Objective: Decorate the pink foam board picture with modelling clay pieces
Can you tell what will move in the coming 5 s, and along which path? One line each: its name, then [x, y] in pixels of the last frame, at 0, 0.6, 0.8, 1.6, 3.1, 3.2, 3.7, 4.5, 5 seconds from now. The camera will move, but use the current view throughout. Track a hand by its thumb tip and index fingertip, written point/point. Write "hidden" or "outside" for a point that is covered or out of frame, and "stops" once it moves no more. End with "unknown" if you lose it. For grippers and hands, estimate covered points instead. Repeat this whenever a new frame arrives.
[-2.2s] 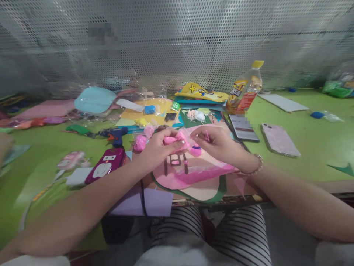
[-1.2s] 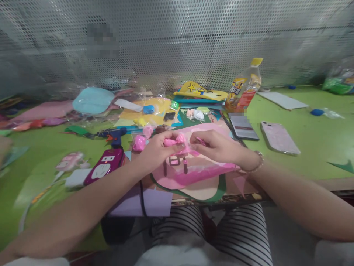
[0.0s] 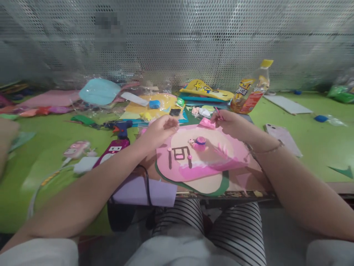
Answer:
thin pink sculpting tool: [216, 117] [215, 122] [218, 123] [220, 120] [215, 123] [215, 126] [217, 125] hidden hidden
left hand: [180, 129]/[178, 126] [182, 129]/[180, 131] [183, 131]/[182, 134] [184, 133]/[182, 136] [186, 137]/[182, 139] [185, 137]/[182, 139] [185, 138]/[183, 138] [180, 140]/[180, 139] [180, 139]/[181, 139]
right hand: [218, 124]/[212, 124] [203, 129]/[199, 129] [200, 138]/[202, 136] [202, 127]/[199, 130] [199, 130]/[197, 137] [199, 136]/[194, 136] [199, 140]/[194, 136] [182, 161]/[179, 163] [181, 170]/[173, 169]

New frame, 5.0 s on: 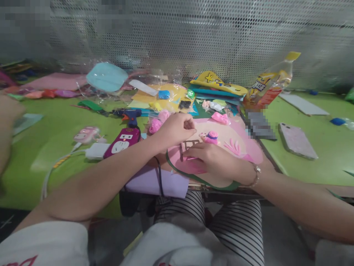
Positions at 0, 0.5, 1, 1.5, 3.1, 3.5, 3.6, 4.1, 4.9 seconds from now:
thin pink sculpting tool: hidden [195, 164] [196, 168] hidden [210, 154] [216, 163] [215, 163] [216, 164] [214, 166]
right hand: [193, 162]/[184, 161] [194, 164]/[184, 161] [195, 163]/[184, 162] [192, 159]/[184, 159] [210, 157]/[198, 158] [213, 167]/[204, 166] [213, 166]/[204, 165] [213, 164]/[203, 166] [214, 167]/[210, 171]

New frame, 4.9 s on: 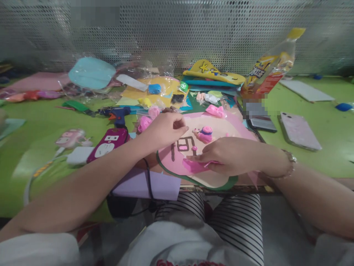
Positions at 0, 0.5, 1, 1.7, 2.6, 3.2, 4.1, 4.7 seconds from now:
thin pink sculpting tool: [208, 165] [208, 163] [206, 165] [207, 164] [225, 133] [212, 138] [205, 136] [205, 135]
small pink clay piece: [187, 160] [191, 158] [187, 158] [187, 160] [187, 149] stops
left hand: [186, 129]/[183, 132] [187, 129]/[183, 133] [187, 128]/[182, 132] [187, 130]/[183, 134] [184, 156]/[173, 157] [179, 170]/[166, 163] [182, 162]/[161, 156] [182, 163]/[162, 154]
right hand: [208, 166]/[204, 170] [211, 162]/[204, 168] [205, 165]/[197, 164] [204, 167]/[197, 166] [231, 115]/[214, 139] [204, 143]/[200, 147] [196, 143]/[195, 141] [196, 142]/[196, 140]

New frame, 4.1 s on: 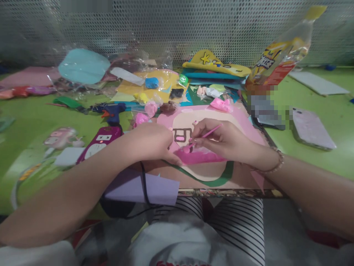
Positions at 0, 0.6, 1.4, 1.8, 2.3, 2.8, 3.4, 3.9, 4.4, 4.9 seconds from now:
thin pink sculpting tool: [206, 135] [206, 134] [204, 131] [204, 131] [203, 132] [203, 131] [208, 143] [208, 148] [214, 160] [214, 160]
right hand: [196, 143]/[195, 141] [196, 142]/[196, 140] [194, 140]/[198, 133] [194, 140]/[196, 134] [193, 141]/[196, 135] [193, 139]/[196, 132] [203, 147]/[195, 150] [201, 151]/[194, 155] [202, 158]/[195, 163] [202, 158]/[193, 161]

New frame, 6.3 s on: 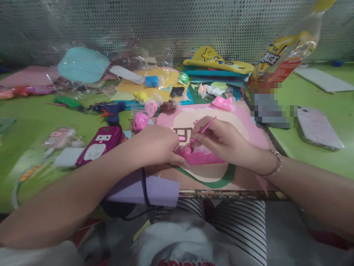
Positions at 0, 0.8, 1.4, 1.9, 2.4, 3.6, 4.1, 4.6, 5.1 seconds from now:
thin pink sculpting tool: [204, 131] [192, 128] [192, 129] [193, 130] [194, 128] [196, 132] [203, 124] [200, 128] [200, 129]
right hand: [195, 137]/[195, 138] [189, 130]/[179, 126] [189, 132]/[178, 128] [189, 133]/[180, 129] [188, 132]/[187, 135] [193, 137]/[186, 138] [196, 125]/[197, 125] [194, 131]/[196, 130] [193, 133]/[197, 133]

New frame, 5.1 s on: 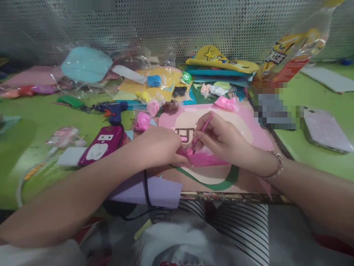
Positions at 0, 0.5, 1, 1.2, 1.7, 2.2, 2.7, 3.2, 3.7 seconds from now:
right hand: [196, 134]/[200, 133] [196, 135]/[199, 134] [199, 130]/[202, 130] [198, 133]/[200, 132] [198, 134]/[199, 133] [195, 134]/[198, 133] [200, 130]/[200, 132] [197, 132]/[194, 135] [198, 138]/[195, 139]

